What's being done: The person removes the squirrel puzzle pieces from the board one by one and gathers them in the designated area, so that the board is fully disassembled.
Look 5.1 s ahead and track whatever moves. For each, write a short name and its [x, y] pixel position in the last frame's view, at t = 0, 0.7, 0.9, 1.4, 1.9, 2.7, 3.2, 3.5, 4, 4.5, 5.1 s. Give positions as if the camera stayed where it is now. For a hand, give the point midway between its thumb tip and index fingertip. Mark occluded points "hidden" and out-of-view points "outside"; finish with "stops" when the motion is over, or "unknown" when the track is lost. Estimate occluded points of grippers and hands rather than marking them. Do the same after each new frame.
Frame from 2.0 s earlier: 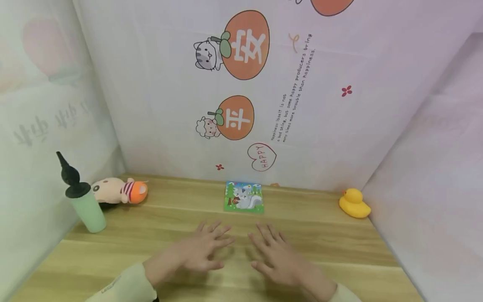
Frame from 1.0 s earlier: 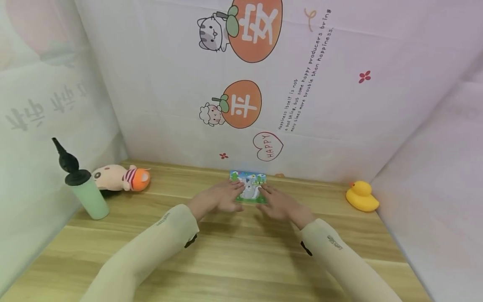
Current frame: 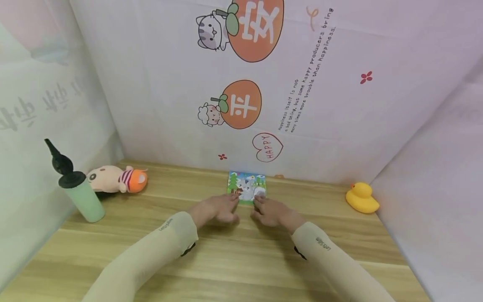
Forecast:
squirrel puzzle board: [247, 188] [244, 191] [244, 194] [244, 207] [241, 222] [239, 233] stops
green and blue corner puzzle piece: [260, 180] [260, 180] [260, 180] [260, 180] [260, 180] [260, 180] [260, 180] [260, 180] [260, 180] [262, 214] [261, 211]
left hand: [245, 208] [242, 215] [241, 219] [237, 237] [233, 257] unknown
right hand: [257, 205] [254, 211] [254, 215] [253, 232] [253, 250] [252, 266] [252, 261] [253, 249] [259, 236] [258, 218] [255, 219]

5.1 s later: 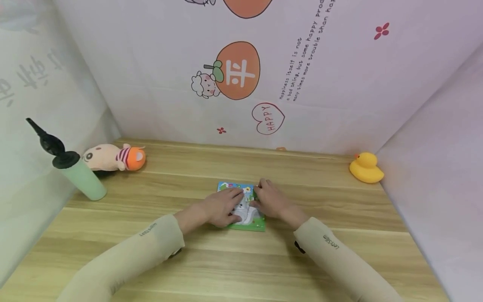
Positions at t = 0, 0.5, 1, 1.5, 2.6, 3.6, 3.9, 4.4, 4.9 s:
green and blue corner puzzle piece: [255, 193] [254, 192] [254, 192] [253, 192] [255, 194] [254, 192] [267, 187] [300, 197] [309, 200]
right hand: [256, 196] [257, 197] [256, 196] [256, 195] [256, 195] [259, 188] [273, 183] [306, 191] [316, 195]

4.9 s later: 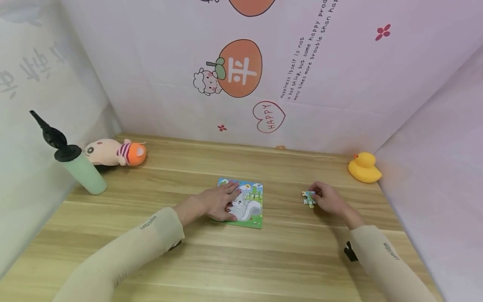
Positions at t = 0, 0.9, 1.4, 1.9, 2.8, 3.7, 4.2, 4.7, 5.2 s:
right hand: [315, 194] [316, 195] [317, 194] [313, 188] [249, 197] [248, 197] [248, 196] [248, 196] [250, 191]

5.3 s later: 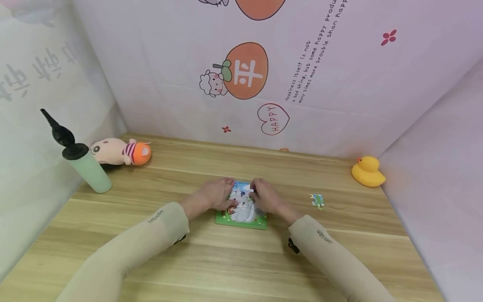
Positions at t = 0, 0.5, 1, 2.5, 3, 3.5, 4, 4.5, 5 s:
blue sky puzzle piece: [243, 188] [249, 186] [289, 189] [293, 199] stops
right hand: [254, 192] [261, 189] [302, 190] [304, 185] [252, 189] [241, 199] [241, 199] [237, 197] [234, 198]

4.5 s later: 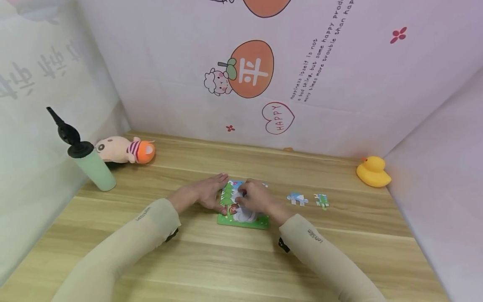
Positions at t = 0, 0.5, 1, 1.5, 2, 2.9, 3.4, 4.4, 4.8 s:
green treetop puzzle piece: [230, 190] [230, 190] [230, 189] [230, 189] [231, 190] [281, 190] [277, 196] [276, 198] hidden
right hand: [241, 196] [238, 197] [239, 197] [238, 196] [239, 187] [284, 185] [280, 191] [278, 187] [261, 204]

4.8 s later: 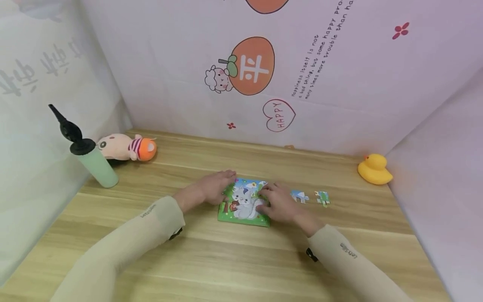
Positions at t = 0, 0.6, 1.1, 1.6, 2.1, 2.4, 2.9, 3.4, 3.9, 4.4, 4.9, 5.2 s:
grey and green puzzle piece: [259, 203] [259, 203] [259, 202] [259, 202] [259, 201] [259, 200] [273, 199] [319, 216] [328, 222] stops
left hand: [238, 188] [252, 206] [252, 207] unknown
right hand: [261, 201] [261, 205] [262, 204] [261, 204] [261, 203] [264, 199] [279, 195] [324, 210] [333, 218] stops

